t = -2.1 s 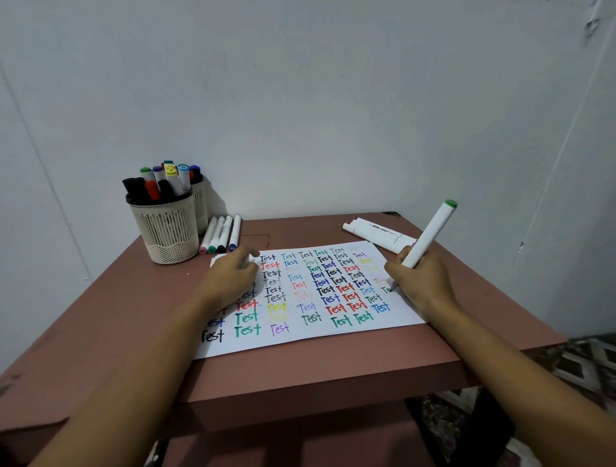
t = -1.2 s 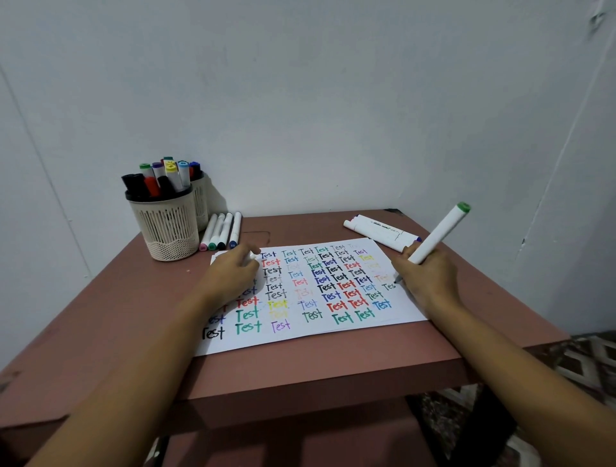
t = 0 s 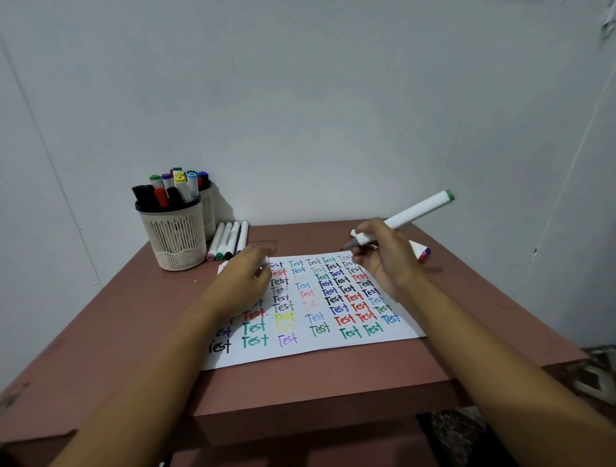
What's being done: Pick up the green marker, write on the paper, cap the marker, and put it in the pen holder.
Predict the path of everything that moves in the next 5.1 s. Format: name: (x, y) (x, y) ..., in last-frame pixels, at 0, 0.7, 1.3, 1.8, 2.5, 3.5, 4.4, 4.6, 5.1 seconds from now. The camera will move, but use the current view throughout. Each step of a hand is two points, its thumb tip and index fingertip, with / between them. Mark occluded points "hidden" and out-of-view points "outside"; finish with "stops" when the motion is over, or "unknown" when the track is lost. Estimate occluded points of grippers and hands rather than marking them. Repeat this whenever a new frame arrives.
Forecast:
white marker with green ends: (400, 220) (339, 237) (325, 247) (312, 244) (150, 144) (173, 190) stops
white marker with blue ends: (243, 237) (243, 237) (243, 237) (243, 237) (243, 237) (243, 237) (239, 235) (241, 235) (286, 235)
left hand: (268, 260)/(275, 255) (290, 267)/(284, 258) (295, 265)/(273, 277) (280, 246)/(276, 246) (120, 107)/(106, 82) (183, 207)/(185, 198) (229, 271)/(229, 263) (229, 272)/(229, 264) (228, 261)/(229, 247)
right hand: (358, 229)/(356, 234) (302, 244)/(304, 248) (295, 250)/(300, 257) (305, 233)/(303, 247) (297, 279)/(295, 269) (293, 278)/(291, 267) (235, 250)/(247, 251) (244, 246)/(251, 249) (314, 232)/(303, 238)

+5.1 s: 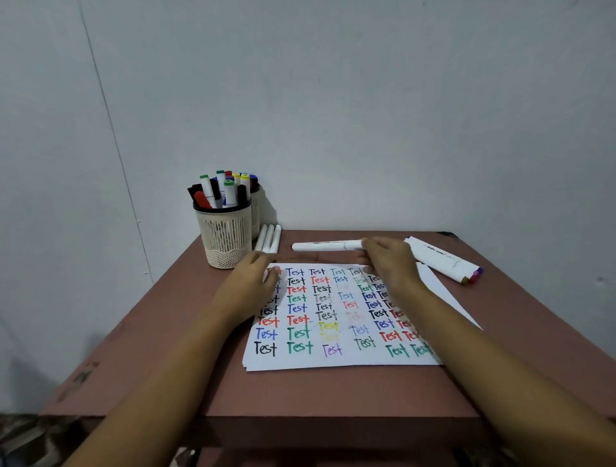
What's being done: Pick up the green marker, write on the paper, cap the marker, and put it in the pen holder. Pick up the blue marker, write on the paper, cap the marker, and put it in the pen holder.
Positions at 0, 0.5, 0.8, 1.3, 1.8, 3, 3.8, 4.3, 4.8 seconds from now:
white marker with blue ends: (337, 246) (370, 264) (382, 261) (382, 264) (402, 254) (519, 286) (514, 286) (517, 285) (522, 286)
left hand: (277, 266)/(277, 252) (342, 272)/(336, 258) (352, 274)/(348, 268) (354, 275)/(354, 270) (360, 273)/(340, 249) (300, 266)/(313, 258) stops
right hand: (365, 245)/(354, 250) (406, 254)/(398, 263) (368, 255)/(366, 264) (367, 259)/(364, 268) (392, 243)/(390, 252) (457, 303)/(465, 308) (453, 304)/(461, 309) (461, 302)/(470, 310) (464, 301)/(474, 310)

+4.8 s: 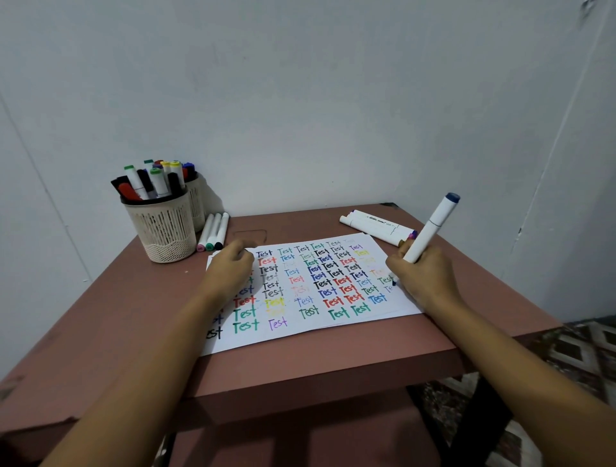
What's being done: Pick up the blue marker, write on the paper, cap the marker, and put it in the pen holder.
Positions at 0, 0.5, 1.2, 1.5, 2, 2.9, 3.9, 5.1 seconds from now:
white marker with blue ends: (426, 236) (427, 236) (428, 235) (441, 234) (379, 207) (318, 230) (320, 233) (125, 138)
left hand: (245, 249)/(257, 240) (244, 249)/(258, 241) (245, 249)/(258, 240) (250, 253)/(263, 244) (261, 251)/(277, 235) (285, 254)/(285, 237) (284, 248)/(279, 259) (106, 102)/(79, 75)
right hand: (394, 260)/(400, 265) (393, 260)/(399, 264) (396, 257)/(400, 263) (402, 255)/(408, 257) (339, 208)/(343, 226) (289, 234)/(291, 243) (284, 240)/(289, 250) (288, 264)/(284, 255)

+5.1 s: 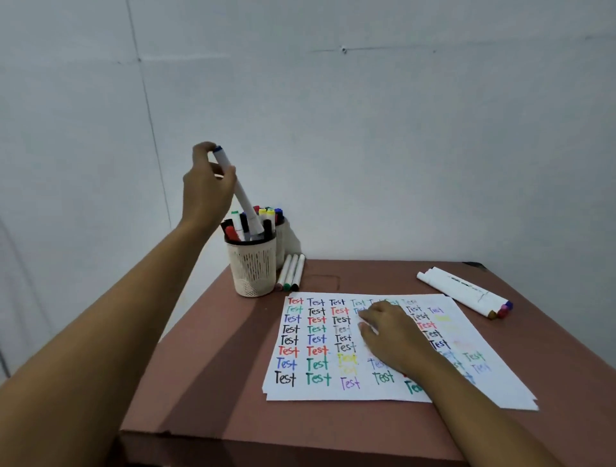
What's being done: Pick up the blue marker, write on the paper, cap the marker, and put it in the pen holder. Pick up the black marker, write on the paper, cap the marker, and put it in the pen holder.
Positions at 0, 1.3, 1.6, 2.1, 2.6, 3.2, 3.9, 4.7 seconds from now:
white marker with blue ends: (239, 191) (254, 226) stops
white marker with black ends: (298, 272) (298, 272) (298, 266) (319, 265) (360, 290) (371, 298) (376, 298) (536, 317)
left hand: (231, 164)/(216, 144) (299, 299)/(294, 294) (298, 300)/(294, 301) (293, 297)/(290, 296) (330, 306)/(329, 281) (342, 311)/(339, 303) (348, 315)/(341, 292) (310, 311)/(313, 301)
right hand: (361, 317)/(356, 305) (330, 279)/(333, 285) (291, 285)/(294, 273) (325, 263)/(321, 258) (402, 289)/(389, 288) (365, 293)/(361, 297) (363, 294)/(361, 301) (485, 334)/(501, 341)

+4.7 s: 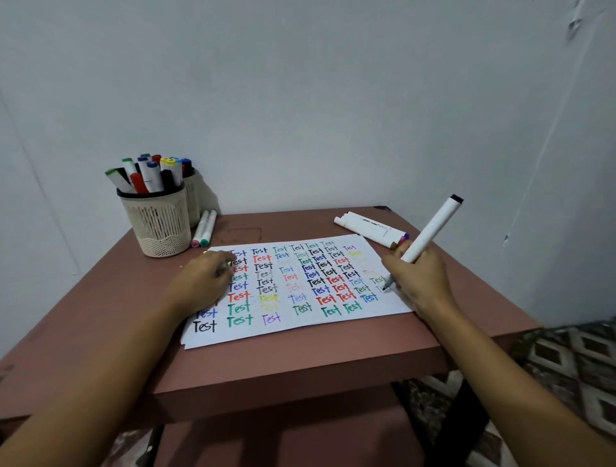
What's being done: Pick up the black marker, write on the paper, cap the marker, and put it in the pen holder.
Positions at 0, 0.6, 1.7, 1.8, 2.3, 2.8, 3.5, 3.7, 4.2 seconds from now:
white marker with black ends: (424, 240) (420, 244) (422, 244) (426, 243) (424, 242) (424, 241) (444, 236) (402, 219) (313, 221)
left hand: (232, 264)/(235, 254) (233, 266)/(237, 256) (233, 265)/(238, 256) (233, 264)/(238, 257) (232, 265)/(237, 256) (233, 265)/(238, 256) (230, 258)/(233, 250) (232, 250)/(235, 236) (244, 246)/(240, 244)
right hand: (388, 261)/(399, 264) (385, 268)/(394, 270) (391, 264)/(401, 267) (395, 261)/(403, 266) (395, 262)/(404, 265) (399, 257)/(405, 264) (402, 246)/(409, 254) (353, 221)/(366, 235) (286, 231)/(286, 235)

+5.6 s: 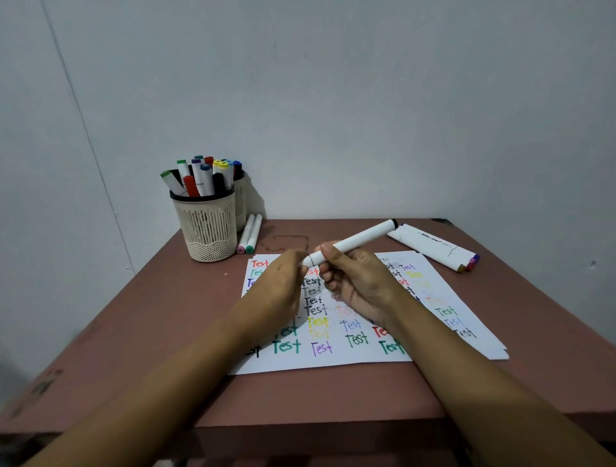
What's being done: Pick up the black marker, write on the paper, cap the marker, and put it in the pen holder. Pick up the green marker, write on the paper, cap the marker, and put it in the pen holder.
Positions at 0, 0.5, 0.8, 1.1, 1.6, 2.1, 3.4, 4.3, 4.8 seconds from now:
white marker with black ends: (346, 245) (333, 246) (255, 204) (175, 140) (183, 151) hidden hidden hidden hidden
white marker with emerald green ends: (254, 233) (254, 233) (254, 233) (254, 233) (254, 233) (254, 233) (270, 226) (335, 253) (335, 250)
left hand: (305, 263)/(308, 259) (293, 249)/(299, 246) (224, 176)/(230, 177) (147, 87)/(136, 71) (172, 124)/(169, 117) (213, 194)/(216, 182) (234, 262)/(237, 265) (298, 275)/(295, 264) (306, 272)/(308, 261)
right hand: (319, 245)/(317, 253) (333, 234)/(320, 242) (341, 242)/(332, 246) (318, 282)/(315, 269) (314, 282)/(312, 270) (317, 281)/(314, 269) (268, 223)/(267, 226) (316, 251)/(313, 260) (317, 245)/(318, 256)

